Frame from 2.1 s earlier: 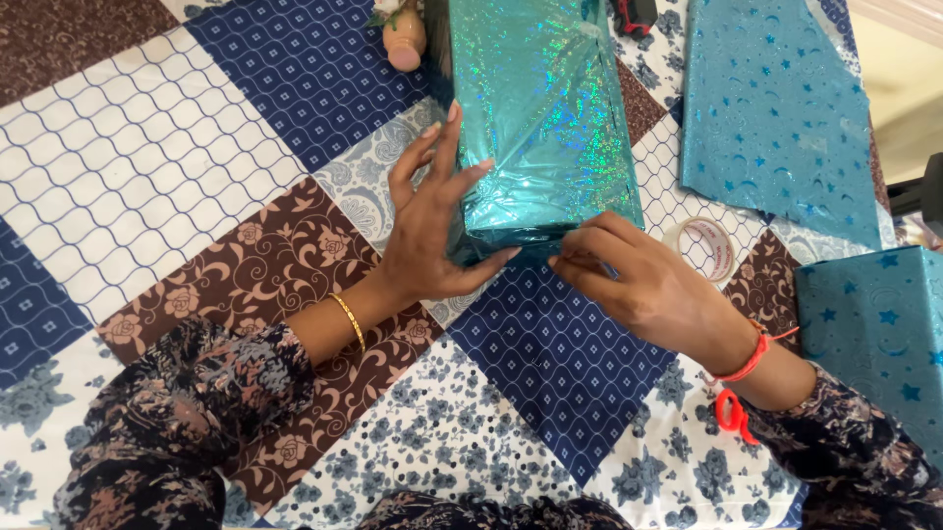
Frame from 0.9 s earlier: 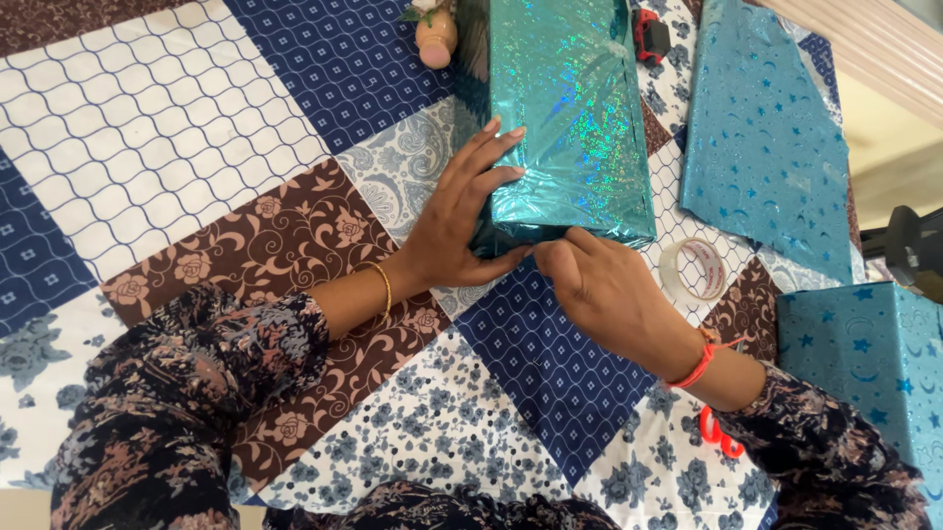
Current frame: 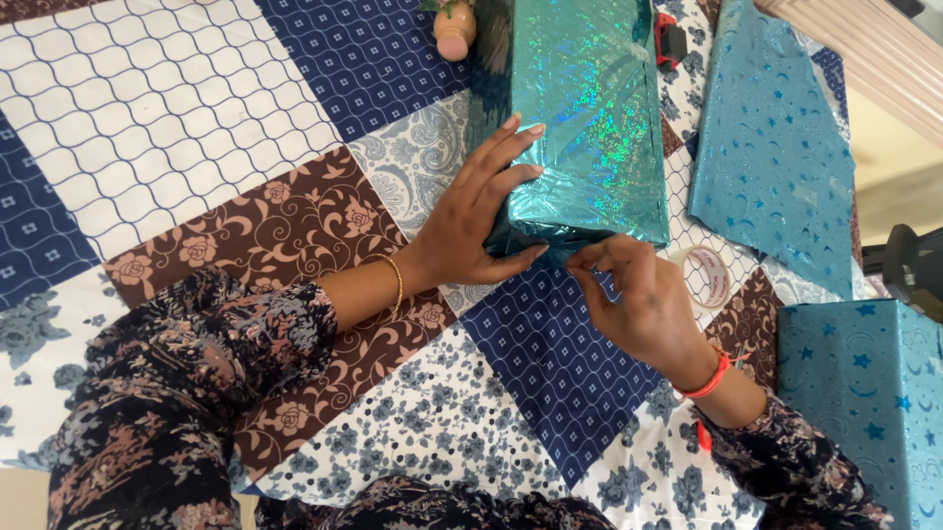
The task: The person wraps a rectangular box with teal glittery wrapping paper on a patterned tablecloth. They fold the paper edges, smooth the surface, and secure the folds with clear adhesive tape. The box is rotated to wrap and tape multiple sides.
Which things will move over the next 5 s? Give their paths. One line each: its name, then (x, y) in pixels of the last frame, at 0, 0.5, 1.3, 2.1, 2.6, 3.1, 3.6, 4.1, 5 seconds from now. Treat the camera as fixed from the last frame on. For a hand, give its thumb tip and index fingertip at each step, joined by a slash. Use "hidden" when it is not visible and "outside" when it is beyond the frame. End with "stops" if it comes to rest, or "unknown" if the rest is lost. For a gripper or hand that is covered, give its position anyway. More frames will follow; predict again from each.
right hand: (578, 269)/(608, 251) (567, 259)/(590, 253) (553, 253)/(573, 248) (564, 258)/(551, 229) (565, 277)/(555, 252) (573, 260)/(573, 253) (570, 246)/(613, 227) (569, 239)/(616, 207) (566, 239)/(637, 239)

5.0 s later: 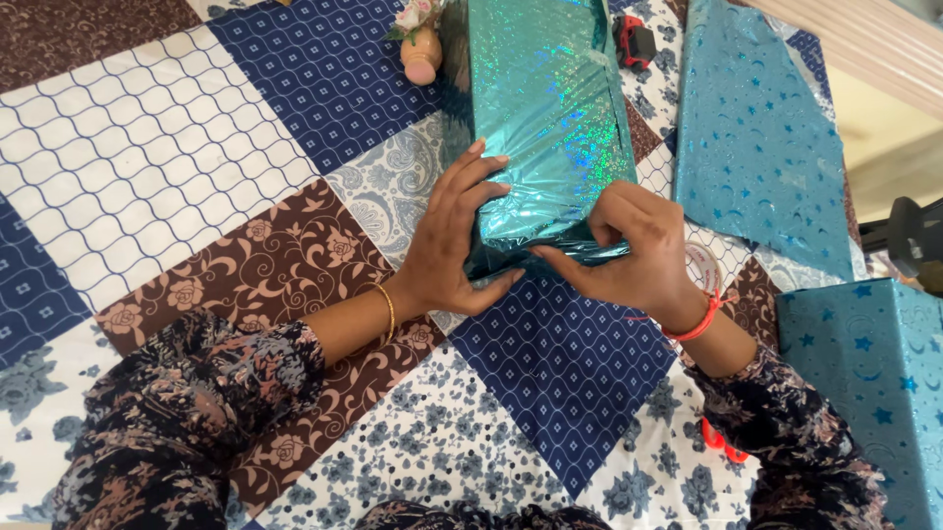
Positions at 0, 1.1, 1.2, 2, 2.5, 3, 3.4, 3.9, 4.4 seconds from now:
box wrapped in teal glittery paper: (541, 112) (552, 120) (553, 127) (567, 139) (603, 160) (576, 106) (566, 117) (572, 111) (564, 127)
left hand: (522, 268)/(505, 186) (507, 275)/(510, 185) (503, 280)/(511, 186) (513, 290)/(520, 193) (515, 257)/(517, 144) (511, 85)/(469, 41) (512, 45)/(510, 47) (512, 68)/(488, 49) (511, 64)/(511, 72)
right hand: (541, 249)/(609, 243) (605, 252)/(664, 278) (611, 266)/(668, 291) (603, 359)/(647, 383) (658, 280)/(690, 309) (673, 148)/(628, 140) (652, 124)/(606, 118) (650, 122)/(604, 121) (650, 156)/(599, 140)

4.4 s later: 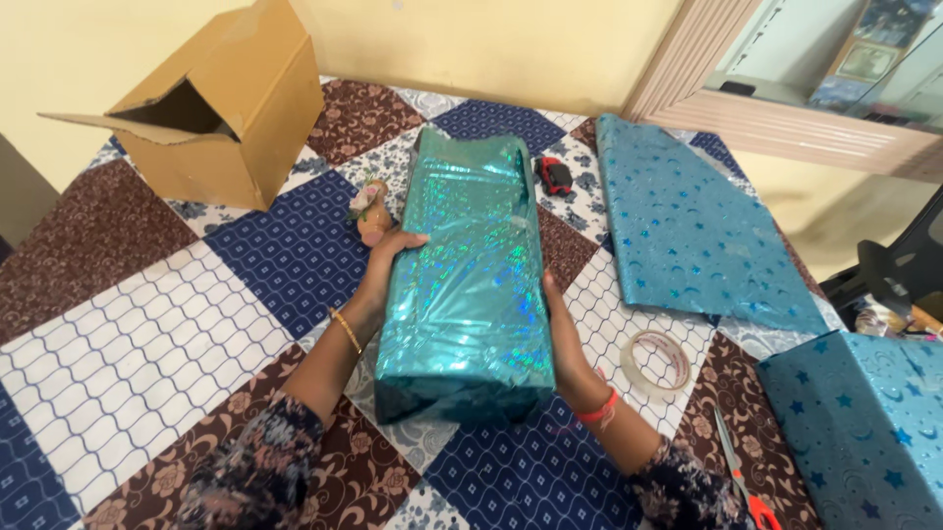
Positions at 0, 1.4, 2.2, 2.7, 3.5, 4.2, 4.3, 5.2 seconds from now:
box wrapped in teal glittery paper: (469, 272) (454, 339) (439, 354) (448, 346) (451, 311) (448, 336) (448, 336) (449, 324)
left hand: (417, 235)/(427, 236) (342, 259)/(391, 291) outside/(305, 471) (454, 526)/(306, 448) (348, 421)/(298, 313) (169, 356)/(219, 291) (150, 400)/(183, 328) (471, 462)/(361, 395)
right hand: (548, 277)/(510, 271) (589, 404)/(560, 363) (628, 239)/(553, 244) (635, 256)/(556, 254) (672, 304)/(601, 305) (723, 320)/(642, 365) (750, 270)/(682, 325) (503, 286)/(489, 266)

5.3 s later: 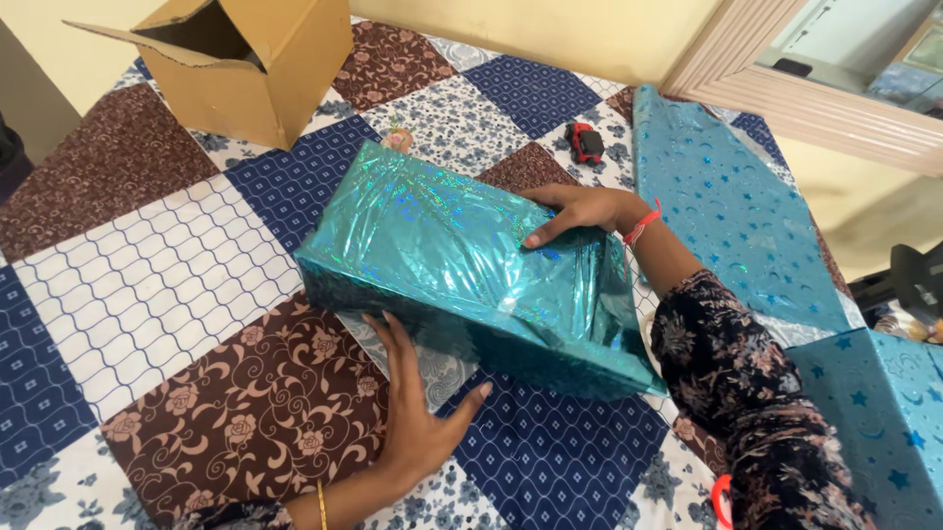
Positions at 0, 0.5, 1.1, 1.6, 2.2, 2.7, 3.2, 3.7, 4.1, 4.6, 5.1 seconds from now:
box wrapped in teal glittery paper: (469, 271) (496, 301) (518, 259) (513, 226) (498, 221) (510, 234) (512, 237) (508, 228) (496, 227) (487, 225) (488, 225)
left hand: (484, 387)/(384, 316) (432, 331)/(388, 274) (434, 235)/(433, 191) (439, 191)/(442, 159) (395, 279)/(401, 228) (475, 381)/(430, 290) (427, 359)/(375, 271) (420, 293)/(447, 207) (431, 303)/(481, 226) (451, 308)/(489, 231) (467, 309)/(497, 226)
right hand: (529, 243)/(509, 217) (550, 291)/(529, 257) (558, 258)/(544, 240) (542, 220)/(533, 217) (600, 256)/(549, 268) (645, 357)/(559, 322) (557, 390)/(646, 311) (469, 357)/(487, 304) (489, 339)/(488, 314) (480, 367)/(483, 282) (511, 340)/(519, 284)

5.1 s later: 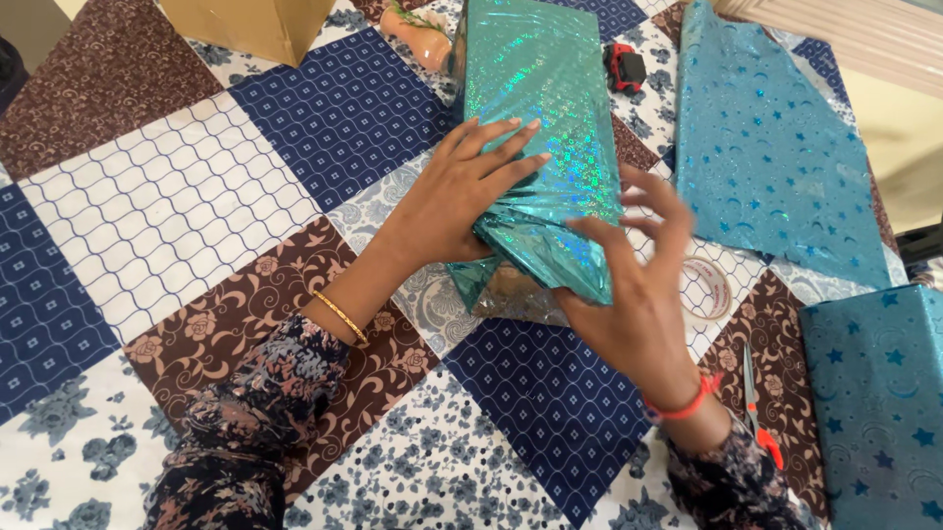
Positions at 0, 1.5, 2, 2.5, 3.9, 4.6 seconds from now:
left hand: (503, 249)/(545, 157) (452, 219)/(529, 115) (472, 239)/(529, 125) (468, 218)/(513, 113) (473, 225)/(482, 209) (484, 212)/(483, 208)
right hand: (556, 286)/(574, 225) (488, 343)/(489, 260) (486, 349)/(493, 254) (515, 367)/(548, 351) (504, 284)/(520, 300) (679, 238)/(688, 189)

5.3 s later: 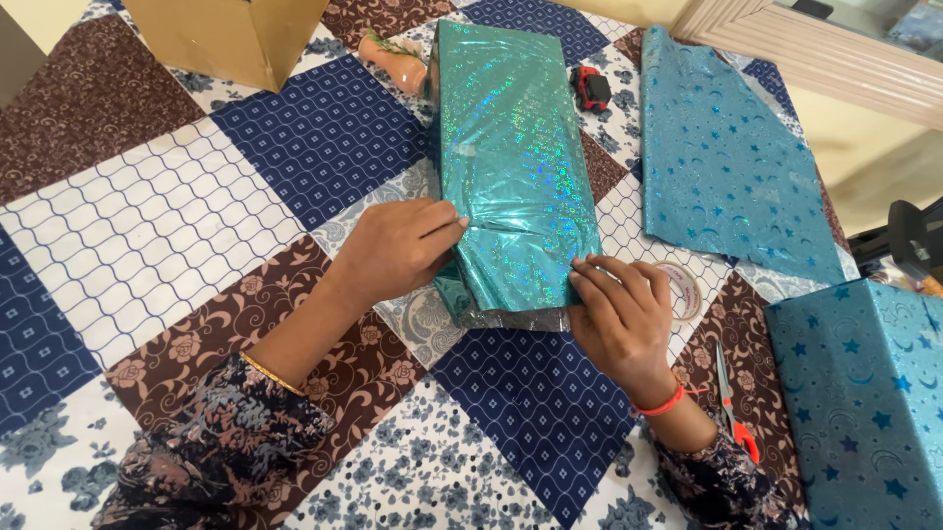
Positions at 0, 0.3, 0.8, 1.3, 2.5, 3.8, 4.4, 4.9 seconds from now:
left hand: (455, 239)/(459, 227) (447, 251)/(461, 227) (447, 242)/(460, 230) (450, 246)/(458, 225) (461, 262)/(461, 226) (447, 258)/(457, 246) (466, 259)/(463, 250) (461, 263)/(435, 242)
right hand: (578, 294)/(577, 271) (575, 293)/(575, 289) (572, 319)/(600, 304) (594, 259)/(614, 183) (572, 253)/(574, 222) (574, 277)/(563, 262) (552, 278)/(566, 271) (556, 271)/(572, 268)

